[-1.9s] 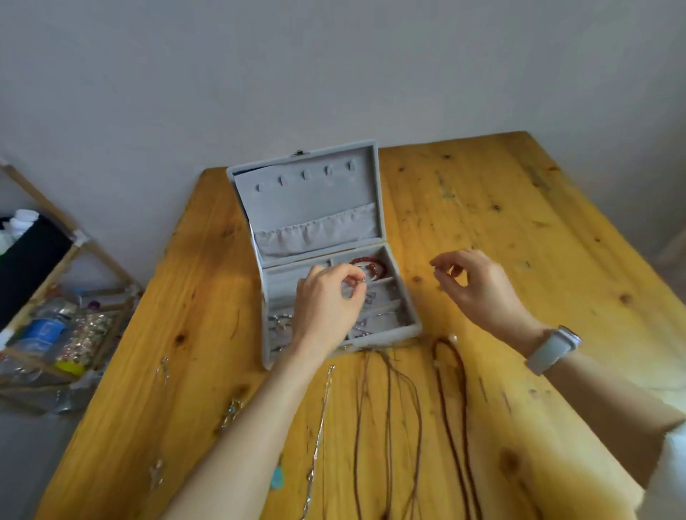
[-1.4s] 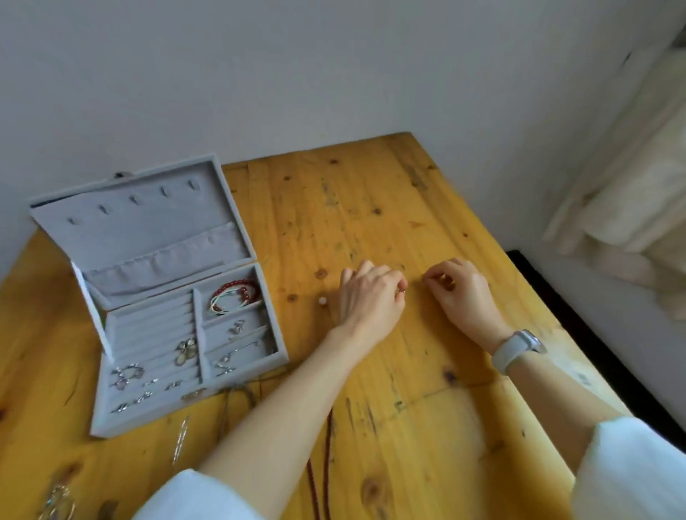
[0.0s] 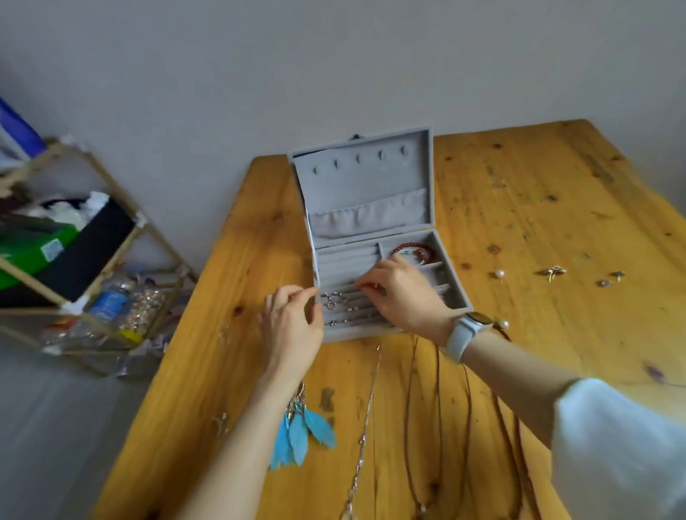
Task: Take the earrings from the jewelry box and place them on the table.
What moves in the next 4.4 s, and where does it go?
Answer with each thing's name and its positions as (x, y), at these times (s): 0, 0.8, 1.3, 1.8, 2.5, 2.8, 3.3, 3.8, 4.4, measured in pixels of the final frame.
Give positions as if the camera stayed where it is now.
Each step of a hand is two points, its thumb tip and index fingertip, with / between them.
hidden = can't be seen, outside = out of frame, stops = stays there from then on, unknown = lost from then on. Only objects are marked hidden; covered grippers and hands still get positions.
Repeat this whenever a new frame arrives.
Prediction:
ornate silver dangling earring: (328, 300) (391, 286) (614, 333) (575, 312) stops
ornate silver dangling earring: (341, 297) (440, 264) (640, 322) (578, 317) (585, 321) stops
oval drop earring: (377, 292) (377, 292) (377, 292) (377, 292) (377, 292) (379, 290) (382, 287) (425, 281) (632, 339)
oval drop earring: (385, 290) (385, 290) (385, 290) (385, 290) (385, 290) (396, 285) (417, 277) (572, 301) (643, 333)
left hand: (315, 305)/(315, 288) (379, 283)/(386, 283) (603, 319)/(606, 323) (567, 296)/(568, 286) (353, 304)/(355, 298) (330, 306)/(331, 292) (383, 281)/(380, 269) (420, 272)/(423, 270) (649, 326)/(645, 331)
right hand: (362, 284)/(353, 280) (446, 265)/(440, 262) (647, 320)/(638, 319) (587, 303)/(577, 303) (425, 282)/(413, 276) (379, 276)/(376, 273) (413, 268)/(417, 273) (577, 292)/(567, 292) (646, 326)/(642, 327)

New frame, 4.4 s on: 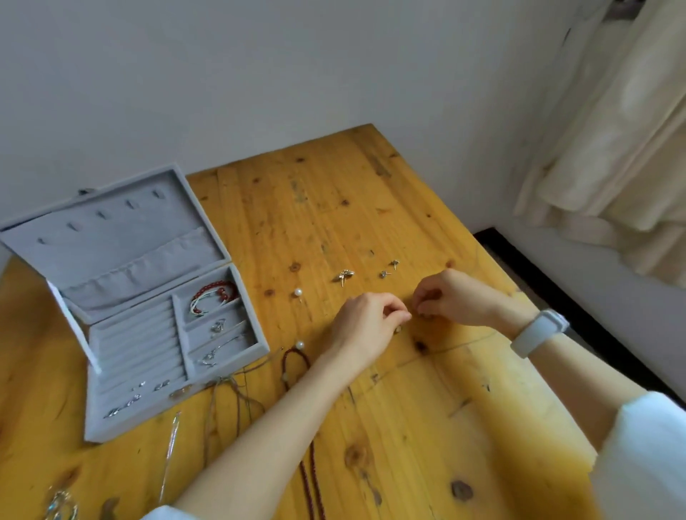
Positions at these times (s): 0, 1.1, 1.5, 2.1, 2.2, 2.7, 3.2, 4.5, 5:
oval drop earring: (401, 325) (397, 309) stops
tiny silver stud earring: (139, 385) hidden hidden (142, 382) (144, 382) (143, 383) (198, 374) (370, 363) (370, 363)
tiny silver stud earring: hidden hidden hidden (172, 361) (184, 356) (212, 347) (321, 357) (384, 361) (384, 361)
left hand: (408, 310)/(409, 314) (155, 377)/(163, 368) (105, 403)/(108, 388) (142, 380)/(136, 380) (140, 379)/(137, 379) (139, 373)/(140, 381) (192, 377)/(195, 373) (115, 422)/(127, 415) (95, 411)/(98, 394)
right hand: (415, 307)/(412, 309) (233, 343)/(221, 341) (136, 380)/(127, 376) (175, 355)/(174, 358) (189, 352)/(188, 353) (216, 344)/(213, 347) (325, 361)/(318, 358) (180, 382)/(173, 378) (109, 401)/(102, 401)

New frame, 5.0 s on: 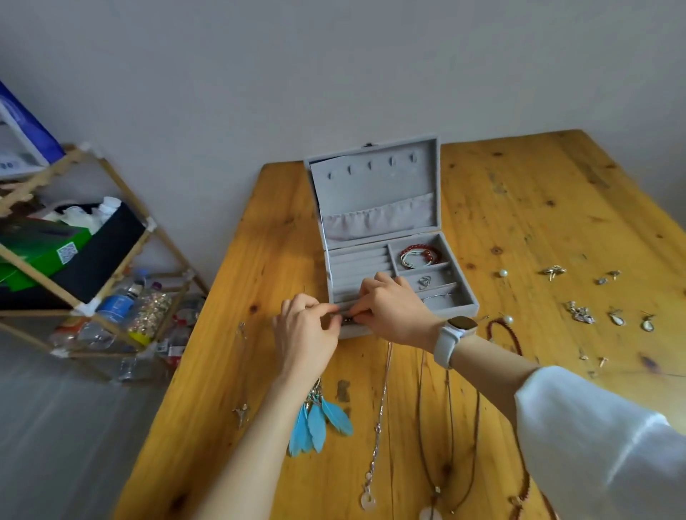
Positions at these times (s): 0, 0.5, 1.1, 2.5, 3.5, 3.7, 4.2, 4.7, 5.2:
small silver earring pair: hidden hidden (338, 318) (640, 361) stops
small metal stud earring: hidden hidden hidden (371, 317) hidden hidden (366, 312) (355, 311) (355, 312)
left hand: (335, 312)/(335, 301) (327, 317)/(327, 305) (333, 324)/(329, 310) (506, 324)/(475, 281) (363, 305)/(369, 300) (359, 312)/(369, 305) (361, 307)/(365, 311) (347, 315)/(352, 312) (347, 314)/(353, 312)
right hand: (351, 308)/(339, 307) (342, 305)/(351, 307) (335, 306)/(341, 301) (641, 351)/(628, 349) (403, 304)/(394, 295) (402, 304)/(394, 295) (396, 303)/(381, 292) (390, 305)/(379, 304) (386, 301)/(385, 303)

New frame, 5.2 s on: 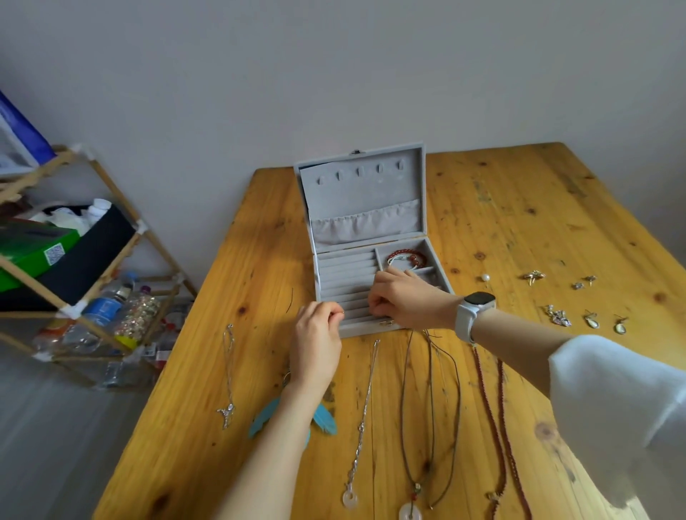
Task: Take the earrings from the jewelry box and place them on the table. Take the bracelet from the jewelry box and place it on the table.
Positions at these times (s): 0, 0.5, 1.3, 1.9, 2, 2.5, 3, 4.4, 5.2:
small metal stud earring: (341, 314) (457, 321) (671, 368) (673, 371) (674, 370) hidden hidden hidden (683, 382)
small metal stud earring: (373, 311) (553, 333) (681, 366) outside stops
red beaded bracelet: (405, 258) (405, 258) (405, 258) (405, 258) (405, 258) (405, 258) (405, 258) (499, 318) (616, 478)
pale cord bracelet with red beads: (400, 262) (400, 262) (400, 262) (400, 262) (400, 262) (400, 262) (400, 262) (576, 331) (653, 485)
left hand: (334, 316)/(339, 315) (449, 320)/(454, 319) (666, 357)/(661, 356) (671, 360)/(664, 358) (674, 361)/(665, 357) (558, 329)/(562, 326) (363, 288)/(363, 277) (496, 291)/(495, 294) (630, 476)/(605, 426)
right hand: (372, 304)/(371, 306) (551, 333)/(550, 335) outside/(677, 363) outside outside (638, 340)/(619, 328) (419, 254)/(415, 253) (592, 318)/(577, 311) (679, 483)/(644, 435)

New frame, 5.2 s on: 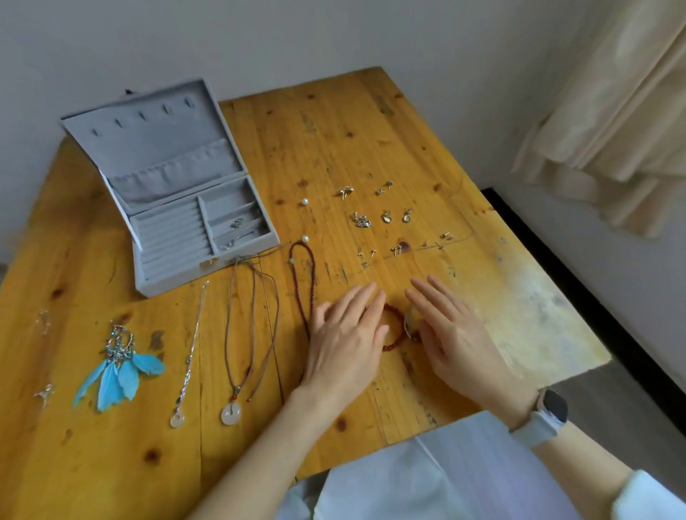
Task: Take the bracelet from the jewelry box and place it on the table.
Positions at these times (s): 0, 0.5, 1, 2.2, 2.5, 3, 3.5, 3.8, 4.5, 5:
red beaded bracelet: (386, 327) (365, 309) stops
pale cord bracelet with red beads: (413, 324) hidden hidden (412, 303) stops
thin chain bracelet: (237, 223) (237, 223) (237, 223) (230, 192) (310, 232) (471, 282) (477, 290) hidden hidden hidden
left hand: (385, 321)/(380, 293) (371, 314)/(368, 274) (212, 234)/(206, 220) (250, 224)/(248, 199) (293, 257)/(295, 255) (442, 280)/(443, 279) (455, 285)/(452, 276) (397, 243)/(397, 234) (189, 275)/(171, 256) (194, 277)/(169, 256)
right hand: (418, 315)/(407, 291) (398, 311)/(389, 269) (272, 214)/(268, 212) (219, 174)/(212, 176) (324, 212)/(313, 207) (500, 269)/(488, 268) (506, 273)/(501, 269) (438, 242)/(433, 238) (260, 218)/(261, 211) (263, 217)/(266, 214)

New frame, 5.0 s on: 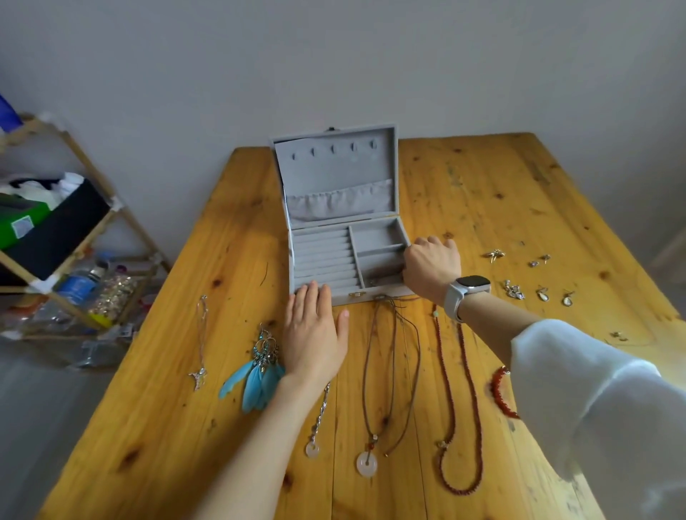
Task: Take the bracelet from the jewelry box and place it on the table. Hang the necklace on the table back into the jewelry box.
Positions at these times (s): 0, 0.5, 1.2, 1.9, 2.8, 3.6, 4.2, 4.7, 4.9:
delicate silver bracelet: hidden hidden (377, 279) (393, 254) (552, 452) (573, 441) (573, 441) hidden hidden
left hand: (344, 305)/(323, 277) (343, 309)/(321, 286) (345, 311)/(322, 294) (344, 301)/(324, 275) (556, 442)/(555, 446) (446, 388)/(444, 375) (172, 375)/(163, 355) stops
right hand: (413, 262)/(413, 258) (400, 261)/(400, 267) (376, 271)/(362, 267) (393, 234)/(390, 238) (613, 455)/(611, 454) (504, 402)/(491, 394) (269, 380)/(263, 377) (256, 314)/(258, 301) (215, 306)/(218, 291)

